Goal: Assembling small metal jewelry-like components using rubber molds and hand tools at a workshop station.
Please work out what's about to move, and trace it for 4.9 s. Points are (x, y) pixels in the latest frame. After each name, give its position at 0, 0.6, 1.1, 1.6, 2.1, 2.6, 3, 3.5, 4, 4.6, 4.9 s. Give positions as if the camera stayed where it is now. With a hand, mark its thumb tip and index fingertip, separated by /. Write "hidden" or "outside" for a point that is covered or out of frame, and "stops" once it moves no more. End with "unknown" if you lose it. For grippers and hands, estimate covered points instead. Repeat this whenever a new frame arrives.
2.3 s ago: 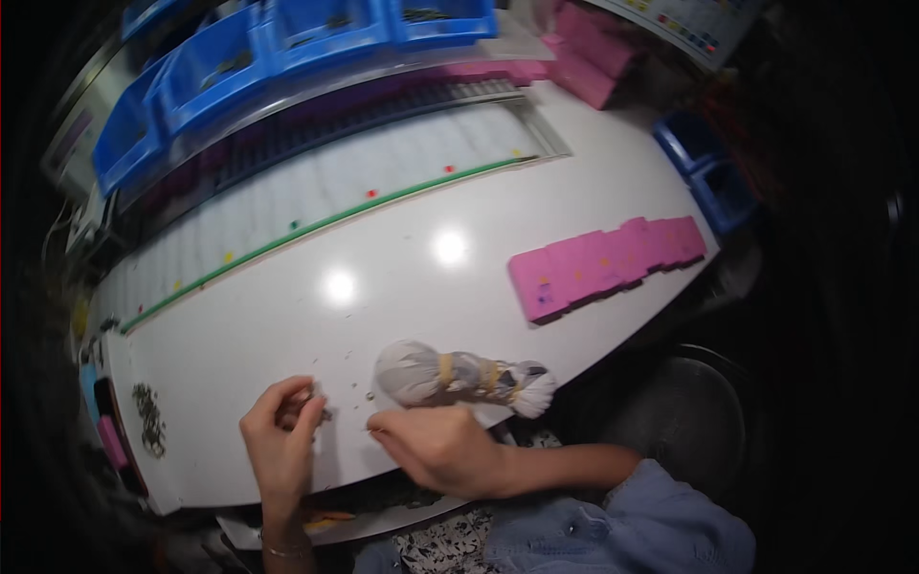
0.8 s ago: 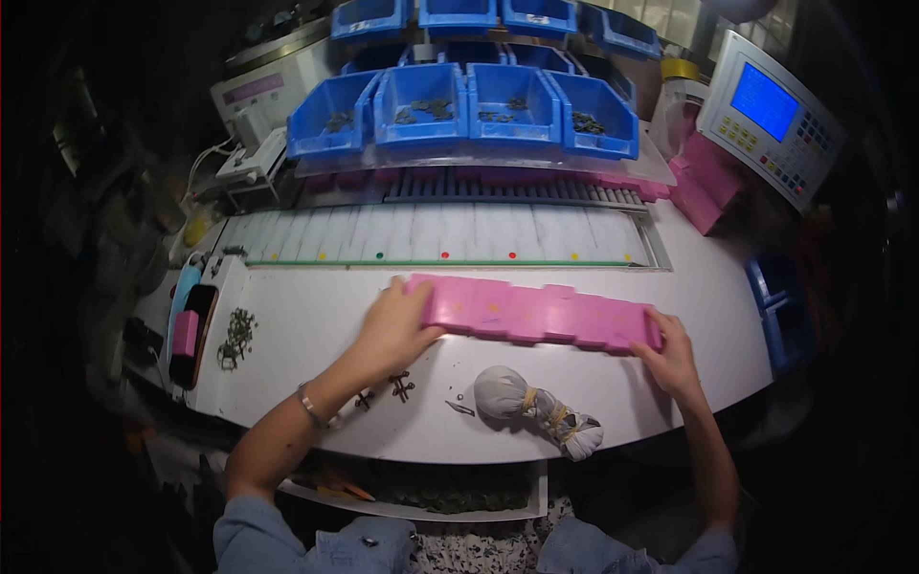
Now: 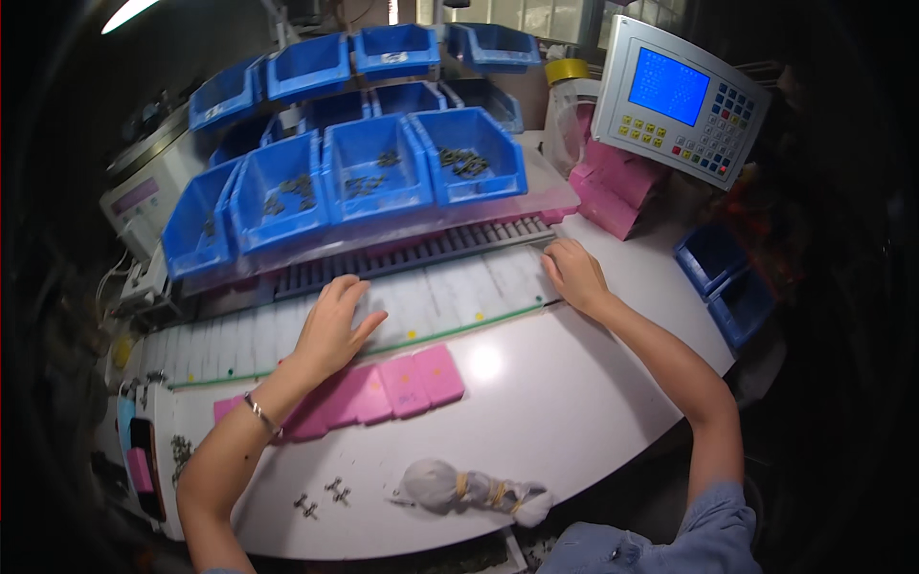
row of pink rubber molds: (524, 211) (485, 215) (510, 227) (565, 273) (593, 365) (604, 353) stops
pink rubber mold: (439, 373) (439, 373) (439, 373) (439, 373) (439, 373) (442, 376) (387, 508) (358, 528) (359, 547) (366, 549) (374, 551)
dark green wax frame with stem: hidden hidden hidden hidden hidden hidden hidden (363, 514) (357, 528) (374, 539) (382, 535)
left hand: (379, 318)/(368, 286) (310, 389)/(305, 356) (435, 249)/(435, 208) (522, 289)/(520, 243) (586, 397)/(567, 334) (422, 479)/(410, 430) (355, 477)/(421, 464) (311, 497)/(390, 489) (318, 501)/(393, 523) (330, 502)/(409, 528) (335, 502)/(412, 506)
right hand: (545, 259)/(547, 254) (530, 203)/(529, 186) (530, 207)/(534, 200) (613, 268)/(621, 266) (660, 331)/(660, 312) (469, 401)/(437, 337) (405, 527)/(365, 480) outside/(380, 545) (377, 526)/(352, 510) (387, 516)/(377, 510) (385, 516)/(381, 510)

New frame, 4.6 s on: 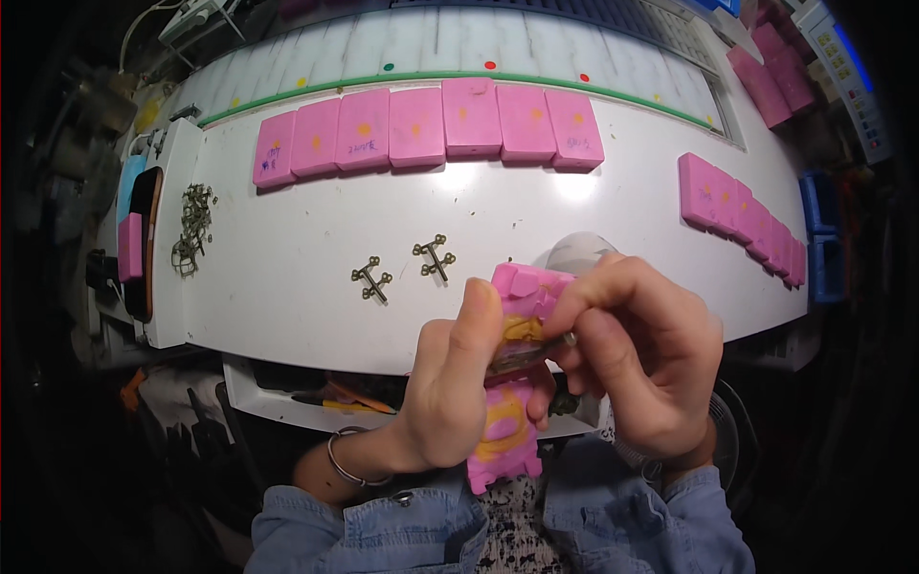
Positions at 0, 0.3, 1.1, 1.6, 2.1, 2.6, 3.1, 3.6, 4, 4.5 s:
pink rubber mold: (514, 373) (524, 378) (564, 361) (509, 344) (512, 345) (522, 342) (522, 339) (527, 336) (531, 336) (532, 320)
dark green wax frame with stem: (528, 353) (545, 348) (627, 396) (552, 367) (557, 384) (567, 388) (563, 377) (567, 388) (553, 392) (551, 396)
left hand: (467, 267)/(566, 339) (487, 266)/(577, 302) (530, 433)/(539, 242) (392, 276)/(521, 288) (424, 274)/(525, 286) (432, 273)/(538, 290) (459, 285)/(535, 291) (469, 290)/(535, 283) (459, 274)/(550, 293) (506, 296)/(560, 297)
right hand: (584, 307)/(561, 294) (572, 308)/(555, 296) (562, 293)/(507, 337) (596, 368)/(574, 339) (546, 391)/(566, 357) (558, 392)/(574, 365) (539, 410)/(566, 356) (538, 389)/(556, 362) (542, 394)/(561, 374) (545, 406)/(567, 384)

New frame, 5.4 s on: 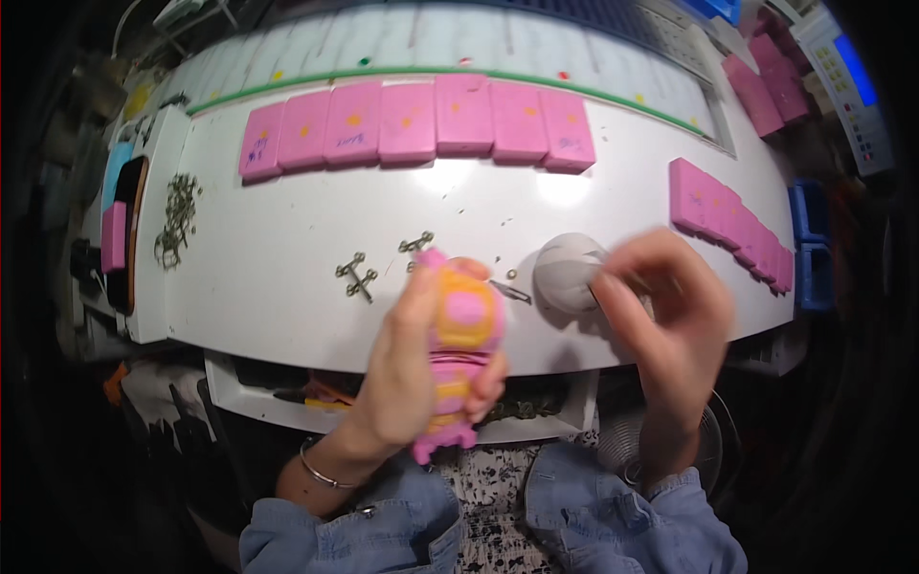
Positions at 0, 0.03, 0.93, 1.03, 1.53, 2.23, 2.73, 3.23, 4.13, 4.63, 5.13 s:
pink rubber mold: (459, 352) (460, 350) (523, 410) (540, 365) (522, 400) (534, 386) (577, 442) (511, 317) (714, 374) (723, 356) (584, 319)
tied white cloth powder pouch: (577, 276) (577, 276) (553, 302) (603, 292) (557, 311) (592, 293) (517, 337) (570, 321) (622, 288) stops
left hand: (410, 261)/(489, 288) (406, 262)/(486, 288) (446, 235)/(528, 267) (443, 230)/(525, 258) (447, 244)/(517, 255) (471, 263)/(523, 261) (427, 224)/(525, 254) (399, 188)/(509, 197) (510, 373)/(605, 307) (579, 353)/(573, 285) (440, 243)/(514, 258)
right hand: (595, 294)/(605, 266) (584, 270)/(593, 239) (596, 354)/(558, 307) (587, 358)/(552, 314) (605, 367)/(589, 311) (600, 363)/(609, 263) (579, 407)/(546, 341) (587, 388)/(572, 308) (615, 359)/(672, 339) (584, 346)/(604, 296) (627, 241)/(652, 152)

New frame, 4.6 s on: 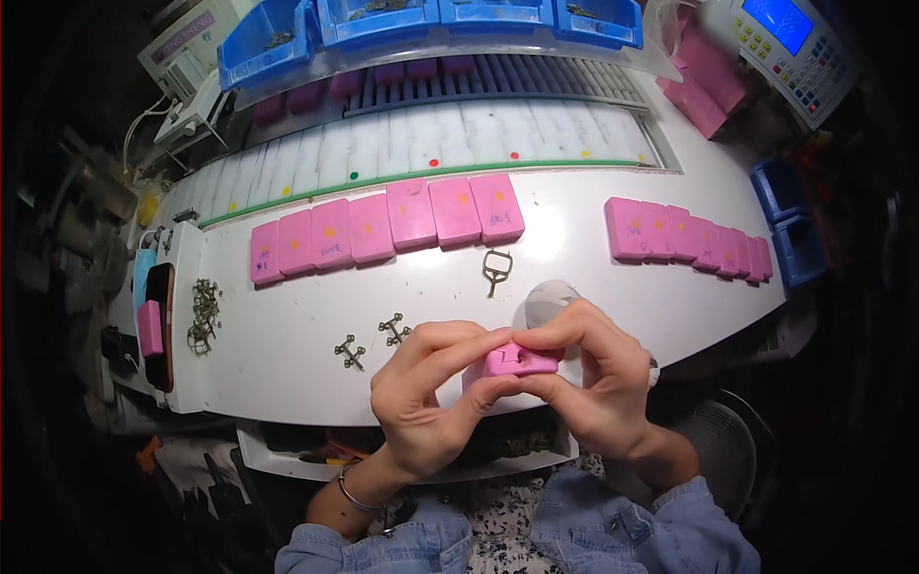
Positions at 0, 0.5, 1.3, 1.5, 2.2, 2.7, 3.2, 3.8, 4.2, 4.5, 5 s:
pink rubber mold: (514, 362) (485, 354) (364, 274) (343, 283) (196, 165) (199, 148) hidden hidden hidden hidden hidden
pink rubber mold: (497, 207) (497, 207) (497, 207) (497, 207) (506, 212) (466, 222) (456, 336) (455, 400) (461, 398) (463, 386) (490, 397)
dark green wax frame with stem: hidden hidden hidden hidden hidden hidden (449, 324) (461, 379) (460, 383) (483, 374) (504, 402)
left hand: (517, 383)/(500, 333) (409, 317)/(474, 320) (338, 324)/(346, 283) (322, 316)/(326, 279) (212, 167)/(200, 168) (394, 211)/(419, 230) (408, 310)/(488, 309) (423, 352)/(501, 390) (424, 346)/(508, 388) (441, 383)/(510, 364) (428, 467)/(473, 320)
right hand: (522, 378)/(527, 338) (544, 293)/(556, 216) (799, 101)/(799, 92) (799, 105)/(796, 86) (545, 241)/(514, 184) (498, 286)/(486, 142) (482, 412)/(505, 352) (502, 342)/(488, 328) (514, 319)/(494, 322) (508, 311)/(505, 342) (497, 312)/(462, 360)

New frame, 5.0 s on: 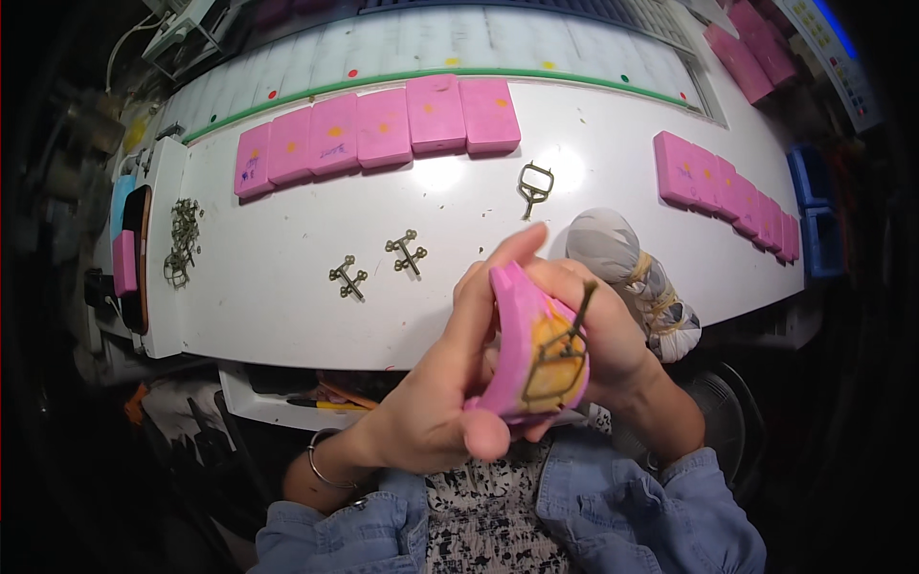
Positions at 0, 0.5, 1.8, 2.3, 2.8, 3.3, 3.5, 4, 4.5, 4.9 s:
pink rubber mold: (534, 349) (514, 331) (501, 313) (487, 307) (485, 295) (477, 286) (476, 281) (491, 290) (505, 292) (486, 265)
tied white cloth powder pouch: (629, 276) (629, 276) (629, 276) (629, 276) (609, 257) (597, 286) (552, 306) (568, 297) (596, 283) (511, 330)
dark green wax frame with stem: (559, 359) (542, 328) (568, 330) (586, 227) (592, 163) stops
left hand: (472, 476)/(501, 245) (443, 383)/(507, 279) (489, 347)/(491, 270) (434, 315)/(487, 269) (419, 295)/(481, 250) (417, 289)/(474, 236) (430, 255)/(476, 222) (450, 260)/(503, 225) (468, 255)/(524, 243) (443, 236)/(509, 248)
right hand: (540, 236)/(490, 295) (627, 323)/(574, 298) (529, 366)/(534, 331) (566, 263)/(572, 245) (637, 309)/(628, 222) (621, 362)/(590, 279) (606, 369)/(576, 292) (626, 349)/(612, 258) (612, 322)/(597, 209) (576, 392)/(523, 319)

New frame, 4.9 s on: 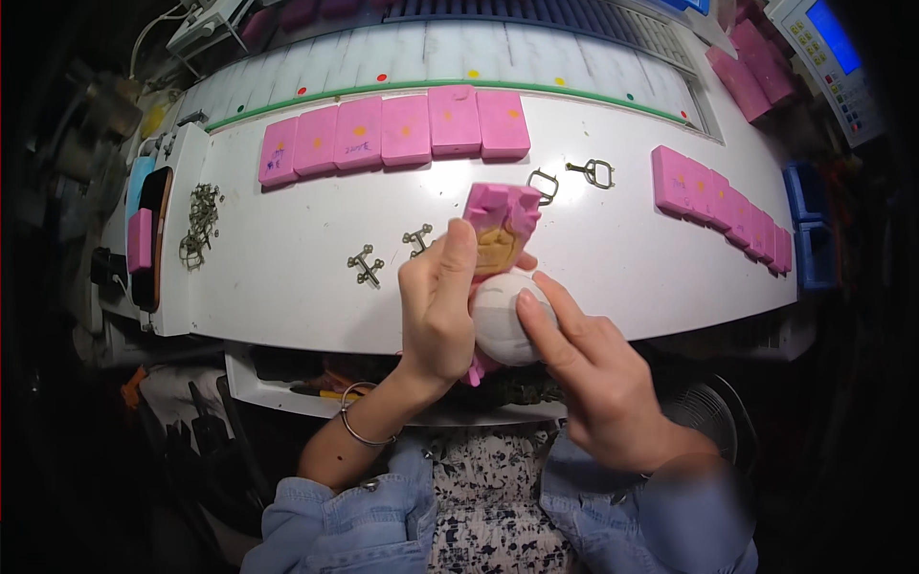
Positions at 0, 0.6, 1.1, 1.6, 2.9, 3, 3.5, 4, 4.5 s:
pink rubber mold: (497, 258) (536, 262) (551, 294) (521, 319) (523, 350) (525, 351) (522, 330) (519, 372) (468, 308)
tied white cloth powder pouch: (517, 321) (651, 225) stops
left hand: (465, 225)/(520, 242) (457, 229)/(539, 260) (549, 313)/(533, 261) (536, 330)/(521, 280) (530, 375)/(537, 324) (524, 372)/(533, 328) (553, 375)/(544, 327) (542, 412)/(544, 334) (414, 257)/(510, 307)
right hand: (576, 380)/(531, 304) (589, 331)/(590, 272) (557, 316)/(569, 268) (540, 323)/(543, 273) (524, 360)/(542, 325) (525, 360)/(548, 334) (556, 355)/(582, 290) (547, 383)/(580, 347) (500, 297)/(502, 245)

